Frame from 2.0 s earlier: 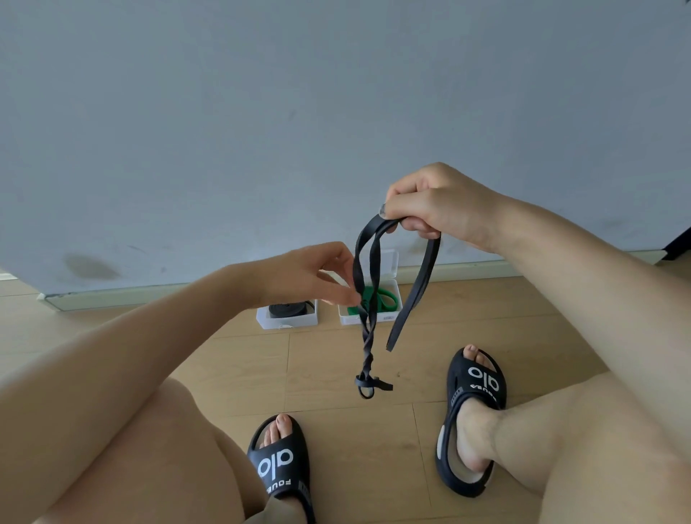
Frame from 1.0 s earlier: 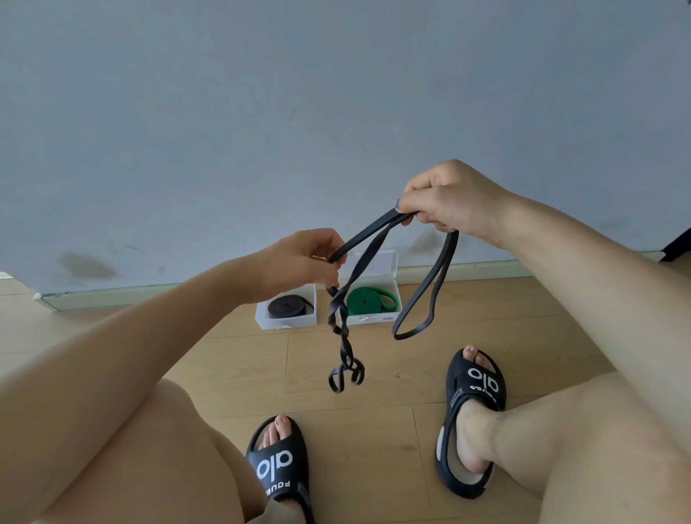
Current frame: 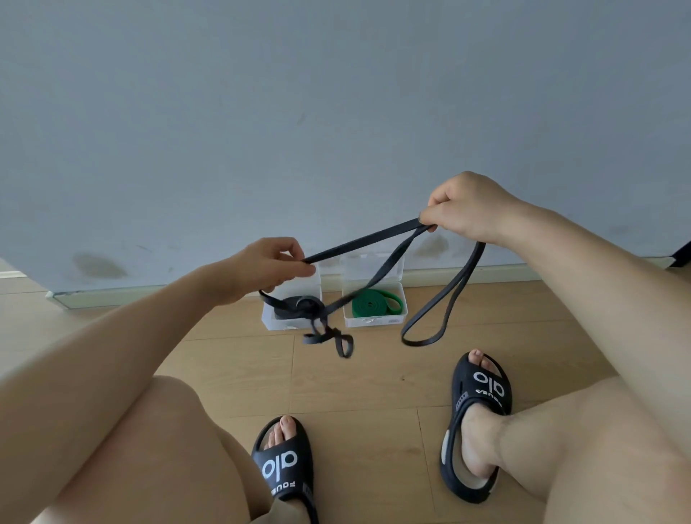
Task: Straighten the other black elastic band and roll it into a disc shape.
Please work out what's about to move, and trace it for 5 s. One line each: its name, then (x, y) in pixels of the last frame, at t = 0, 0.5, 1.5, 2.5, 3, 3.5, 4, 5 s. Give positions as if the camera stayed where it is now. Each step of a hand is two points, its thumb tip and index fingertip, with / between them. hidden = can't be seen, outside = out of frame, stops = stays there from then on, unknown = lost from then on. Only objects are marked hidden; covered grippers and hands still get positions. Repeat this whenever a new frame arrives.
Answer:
black elastic band: (397, 244) (415, 253) (394, 249) (393, 241) (393, 281) (375, 293) (354, 277) (340, 291)
left hand: (312, 271)/(295, 273) (297, 277)/(275, 283) (255, 212)/(270, 231) (232, 225)/(230, 252) (248, 331)/(245, 331) (363, 258)/(368, 262) (365, 243)/(367, 258) (366, 255)/(373, 254)
right hand: (421, 217)/(432, 231) (439, 214)/(454, 219) (440, 217)/(447, 218) (470, 211)/(476, 209) (427, 224)/(438, 234) (380, 248)/(394, 259) (380, 238)/(398, 248) (388, 225)/(404, 240)

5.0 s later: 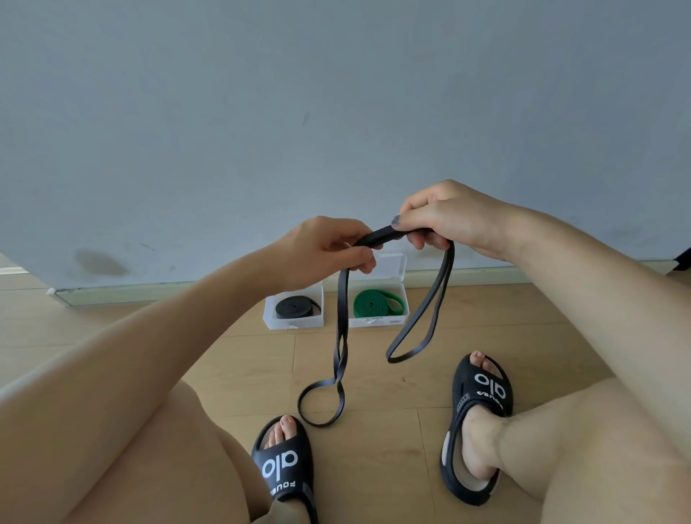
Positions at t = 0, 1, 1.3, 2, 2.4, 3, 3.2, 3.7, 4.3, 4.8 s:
black elastic band: (343, 292) (352, 290) (336, 285) (346, 293) (349, 293) (351, 294) (344, 293) (395, 312) (411, 307) (402, 310)
left hand: (370, 256)/(376, 255) (359, 270)/(368, 257) (350, 249)/(367, 242) (363, 260)/(362, 250) (366, 270)/(365, 255) (364, 266)/(362, 262) (361, 267)/(359, 267) (364, 268)/(351, 254) (359, 254)/(354, 270) (349, 253)/(365, 263)
right hand: (393, 225)/(409, 241) (379, 235)/(393, 255) (391, 230)/(399, 252) (380, 232)/(391, 245) (384, 231)/(396, 240) (368, 234)/(383, 255) (384, 236)/(397, 255) (367, 238)/(384, 256) (375, 230)/(391, 251) (381, 228)/(395, 247)

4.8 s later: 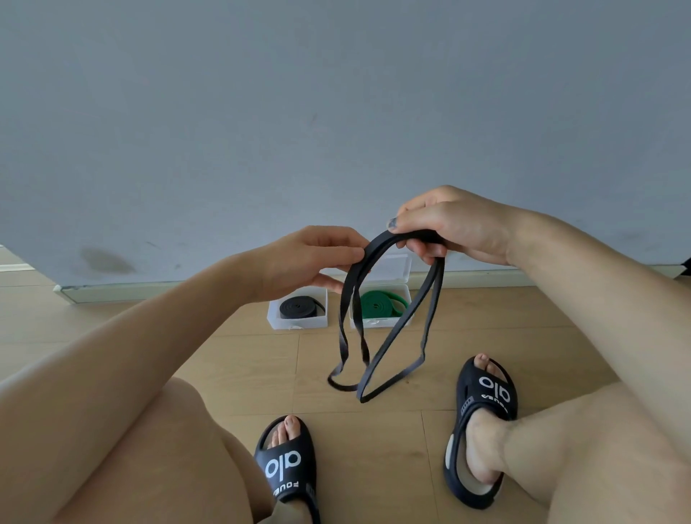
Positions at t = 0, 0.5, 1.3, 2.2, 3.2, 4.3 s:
black elastic band: (410, 311) (416, 320) (417, 329) (423, 339) (415, 344) (409, 343)
left hand: (358, 254)/(373, 264) (355, 261)/(367, 267) (349, 266)/(361, 277) (347, 267)/(355, 278) (350, 269)/(361, 284) (355, 272)/(361, 269)
right hand: (390, 229)/(404, 248) (382, 236)/(397, 265) (393, 249)/(407, 270) (388, 239)/(406, 263) (368, 243)/(387, 268) (370, 235)/(387, 260)

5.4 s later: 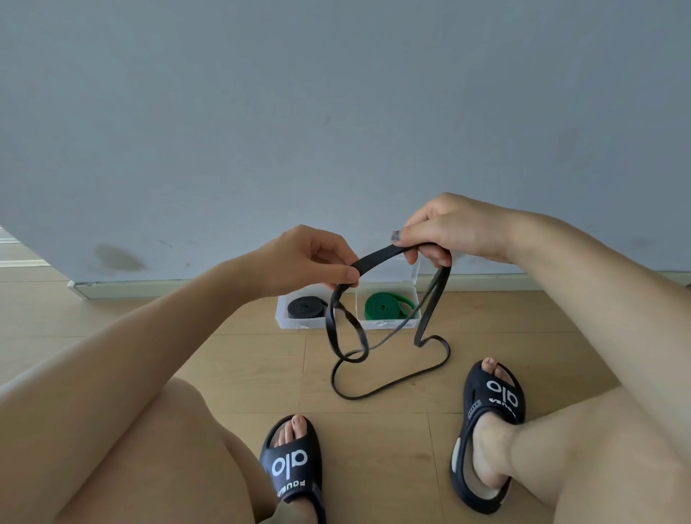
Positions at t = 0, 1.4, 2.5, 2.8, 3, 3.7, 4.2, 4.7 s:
black elastic band: (423, 322) (428, 317) (479, 299) (453, 304) (373, 348) (377, 350) (366, 340) (381, 338)
left hand: (353, 275)/(353, 275) (323, 308)/(329, 302) (255, 231)/(231, 253) (299, 248)/(283, 252) (354, 237)/(348, 247) (379, 234)/(361, 218) (375, 218)/(359, 218) (377, 201)/(370, 199)
right hand: (390, 237)/(412, 263) (396, 225)/(409, 250) (435, 237)/(442, 255) (441, 266)/(440, 280) (389, 238)/(384, 254) (366, 215)/(365, 226) (375, 205)/(383, 200) (379, 188)/(393, 177)

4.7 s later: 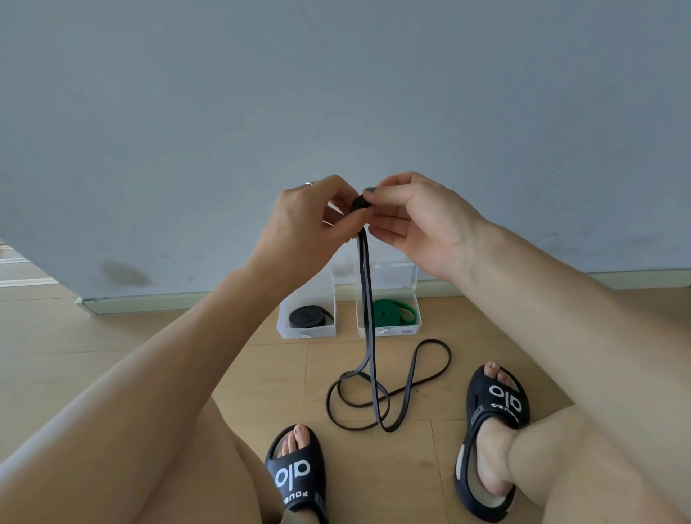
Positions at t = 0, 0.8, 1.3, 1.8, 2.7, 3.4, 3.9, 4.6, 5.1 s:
black elastic band: (370, 346) (363, 342) (349, 341) (349, 340) (348, 342) (336, 342) (348, 342) (378, 344) (376, 332)
left hand: (362, 212)/(355, 211) (359, 215)/(348, 208) (347, 201)/(342, 206) (348, 201)/(342, 201) (341, 205)/(341, 199) (345, 204)/(329, 217) (347, 212)/(342, 209) (339, 224)/(341, 221) (331, 238)/(346, 239)
right hand: (364, 200)/(376, 189) (351, 210)/(348, 211) (348, 197)/(344, 203) (352, 196)/(352, 199) (339, 200)/(341, 209) (341, 192)/(338, 205) (349, 194)/(341, 202) (343, 193)/(332, 239) (343, 234)/(360, 235)

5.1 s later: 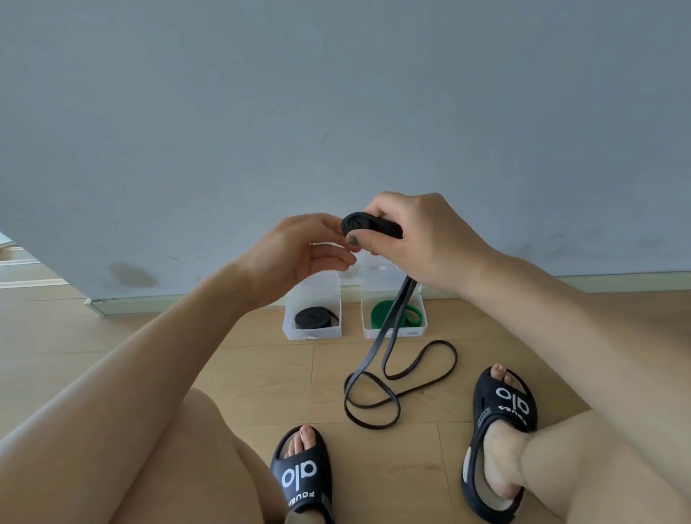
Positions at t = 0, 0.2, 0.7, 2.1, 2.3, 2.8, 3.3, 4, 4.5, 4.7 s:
black elastic band: (385, 333) (408, 345) (398, 346) (407, 278) (398, 281) (411, 277) (406, 286) (383, 278) (413, 273) (402, 275)
left hand: (340, 239)/(355, 241) (350, 236)/(361, 257) (350, 242)/(347, 256) (368, 198)/(364, 203) (372, 215)/(367, 216) (362, 205)/(366, 205) (368, 222)/(364, 225) (353, 205)/(355, 212) (343, 200)/(351, 205) (342, 204)/(352, 208)
right hand: (353, 236)/(369, 236) (346, 255)/(366, 242) (379, 241)/(374, 242) (368, 192)/(365, 207) (365, 203)/(370, 217) (380, 199)/(382, 208) (368, 202)/(368, 222) (357, 187)/(343, 215) (361, 199)/(357, 217) (361, 201)/(341, 216)

